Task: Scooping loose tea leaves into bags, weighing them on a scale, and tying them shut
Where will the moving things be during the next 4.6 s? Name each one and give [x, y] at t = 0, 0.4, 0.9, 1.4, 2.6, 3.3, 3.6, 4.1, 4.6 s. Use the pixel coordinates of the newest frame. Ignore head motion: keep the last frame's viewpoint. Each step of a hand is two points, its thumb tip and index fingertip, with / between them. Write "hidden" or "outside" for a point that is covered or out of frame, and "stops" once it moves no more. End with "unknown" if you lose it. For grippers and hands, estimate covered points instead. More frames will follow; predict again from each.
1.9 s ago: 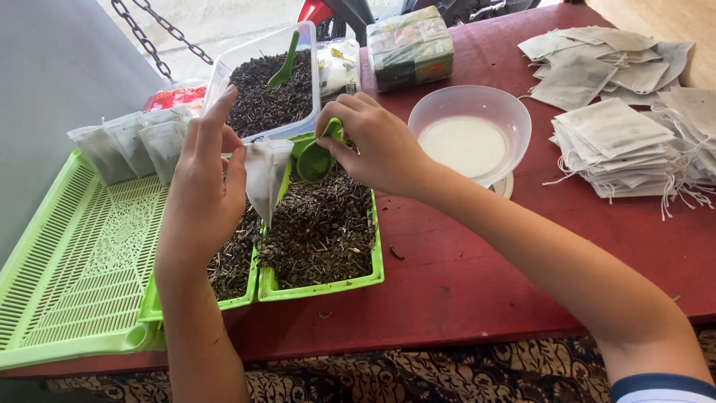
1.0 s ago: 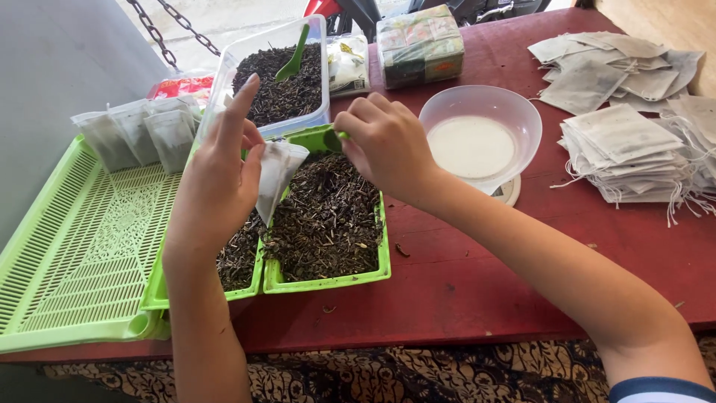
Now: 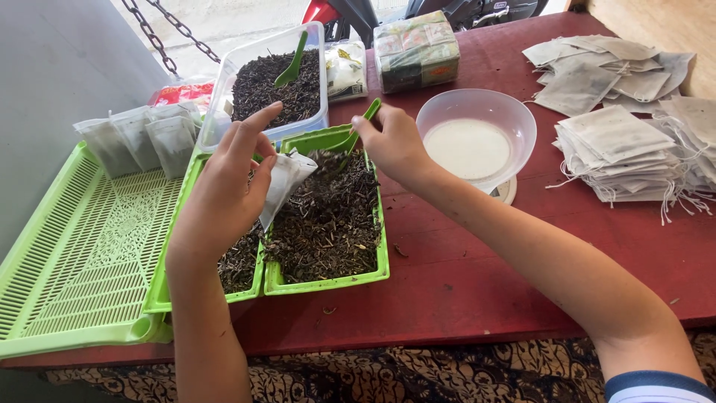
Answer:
green plastic spoon: [349, 140] [350, 134] [336, 141] [324, 149] [323, 135] [316, 142] [314, 146] [308, 152] [301, 153]
white tea filter bag: [284, 184] [283, 184] [280, 186] [282, 182] [295, 190] [296, 192] [295, 191] stops
left hand: [272, 164]/[280, 108] [269, 163]/[275, 109] [275, 164]/[282, 115] [281, 170]/[294, 140] [287, 167]/[292, 147] [291, 168]/[295, 154] [289, 168]/[291, 142] [282, 165]/[281, 139] [275, 163]/[274, 135]
right hand: [355, 118]/[363, 136] [362, 105]/[359, 122] [345, 113]/[345, 131] [326, 125]/[329, 136] [312, 130]/[330, 143] [307, 137]/[330, 148] [303, 148]/[314, 153] [303, 151]/[303, 145] [303, 149]/[302, 145]

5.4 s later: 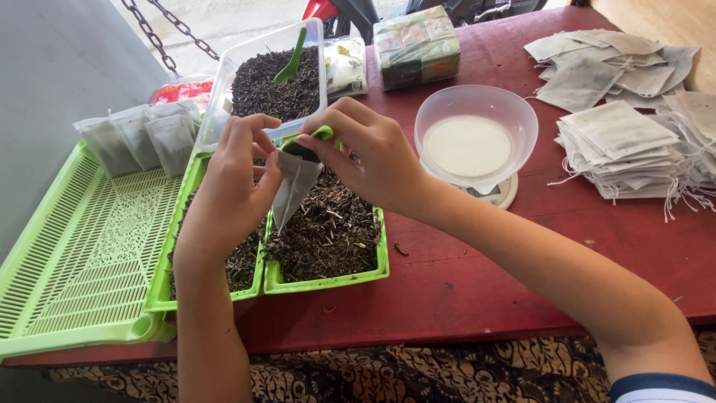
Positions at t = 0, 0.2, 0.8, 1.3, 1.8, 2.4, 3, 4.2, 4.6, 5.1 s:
green plastic spoon: [307, 143] [291, 146] [289, 128] [295, 115] [338, 160] [325, 171] stops
white tea filter bag: [293, 185] [289, 183] [288, 177] [284, 169] [277, 163] [275, 162] [292, 168] [288, 167] [290, 167] [294, 180]
left hand: [278, 157]/[278, 128] [274, 154]/[272, 129] [269, 149]/[262, 119] [258, 145]/[256, 114] [248, 142]/[241, 110] [242, 136]/[237, 103] [267, 147]/[260, 104] [261, 145]/[256, 106] [262, 147]/[260, 108] [262, 145]/[252, 110]
right hand: [305, 141]/[306, 136] [302, 147]/[299, 137] [312, 129]/[308, 115] [319, 115]/[319, 103] [343, 144]/[351, 142] [302, 154]/[308, 151] [304, 151]/[312, 150] [320, 133]/[308, 117] [318, 134]/[301, 127] [310, 164]/[290, 146]

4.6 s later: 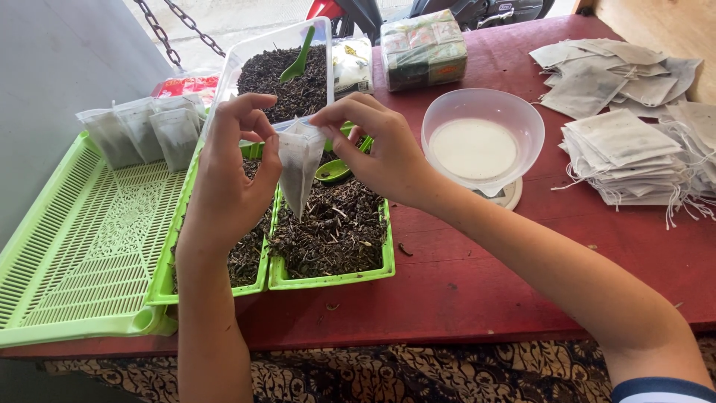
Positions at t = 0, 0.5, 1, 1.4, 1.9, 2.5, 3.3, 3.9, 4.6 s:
white tea filter bag: [299, 163] [303, 177] [307, 159] [313, 139] [327, 159] [329, 169] [323, 162] [344, 146] [348, 171]
left hand: [273, 143]/[272, 104] [273, 141]/[265, 105] [264, 133]/[266, 109] [280, 129]/[275, 135] [293, 138]/[290, 146] [308, 159]/[300, 158] [313, 181]/[306, 173] [310, 165]/[309, 140] [287, 148]/[292, 140]
right hand: [328, 132]/[311, 124] [319, 161]/[298, 143] [321, 132]/[323, 136] [338, 113]/[338, 108] [354, 137]/[354, 135] [345, 146]/[345, 144] [334, 159]/[333, 150] [343, 163]/[359, 136] [347, 187]/[350, 165]

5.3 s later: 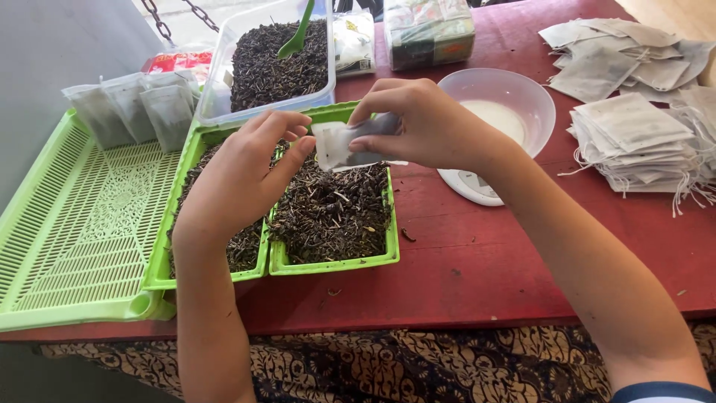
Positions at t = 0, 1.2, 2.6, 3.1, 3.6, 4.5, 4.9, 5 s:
white tea filter bag: [352, 142] [316, 129] [333, 115] [313, 123] [308, 124] [346, 143] [335, 124] [326, 125]
left hand: [311, 143]/[308, 128] [285, 116]/[279, 119] [254, 120]/[261, 121] [297, 132]/[290, 137] [279, 117]/[277, 121] [244, 103]/[245, 93] [292, 129]/[288, 152] [313, 150]/[293, 153]
right hand: [354, 150]/[354, 133] [317, 177]/[307, 145] [362, 109]/[365, 89] [326, 163]/[338, 130] [322, 165]/[321, 142] [356, 120]/[352, 95] [361, 107]/[368, 97] [359, 109]/[369, 103]

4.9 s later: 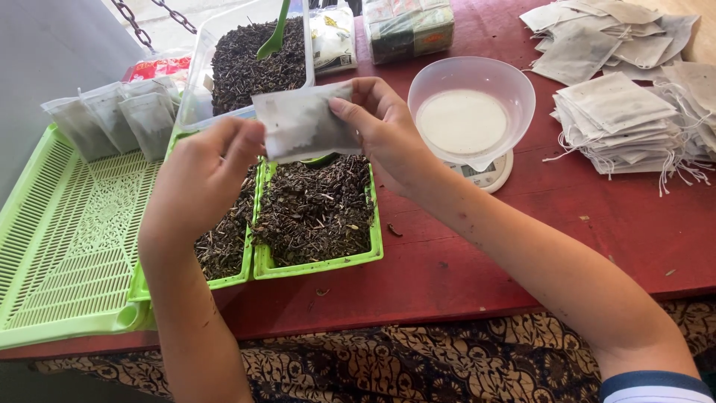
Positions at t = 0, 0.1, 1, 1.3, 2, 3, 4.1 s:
white tea filter bag: [310, 122] [300, 124] [279, 151] [294, 148] [277, 120] [282, 132] [309, 90]
left hand: [261, 131]/[264, 153] [286, 151]/[268, 155] [258, 135]/[248, 116] [278, 154]/[267, 129] [287, 161]/[282, 147] [288, 162]/[281, 148] [312, 121]/[306, 92]
right hand: [334, 103]/[342, 93] [332, 105]/[343, 99] [309, 148]/[313, 139] [314, 132]/[316, 126] [298, 164]/[291, 142] [302, 162]/[294, 146] [323, 97]/[315, 83]

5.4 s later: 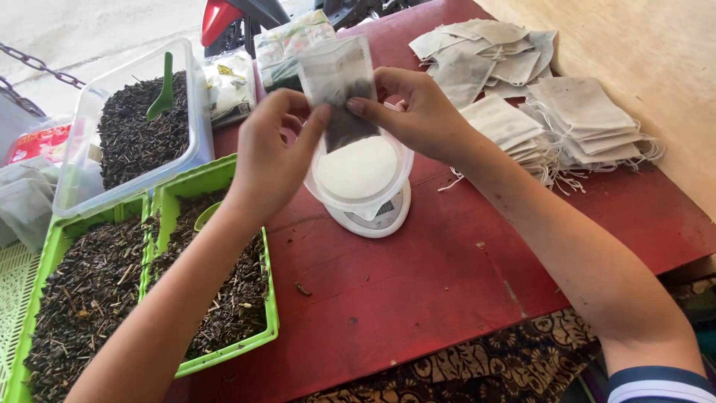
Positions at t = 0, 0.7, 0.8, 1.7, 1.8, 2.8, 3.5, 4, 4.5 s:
white tea filter bag: [341, 93] [337, 114] [337, 114] [341, 110] [341, 110] [341, 110] [341, 110] [339, 117] [331, 107]
left hand: [327, 111]/[314, 120] [318, 115]/[309, 119] [317, 114]/[307, 118] [288, 177]/[286, 185] [284, 181]/[279, 188] [271, 185]/[271, 192] [301, 194]/[292, 198] [306, 188]/[289, 176] [331, 125]/[303, 119]
right hand: [350, 104]/[353, 103] [341, 113]/[360, 112] [342, 105]/[358, 106] [419, 114]/[411, 112] [414, 121]/[406, 118] [405, 133]/[399, 129] [402, 100]/[398, 91] [343, 88]/[345, 93] [338, 82]/[345, 78]

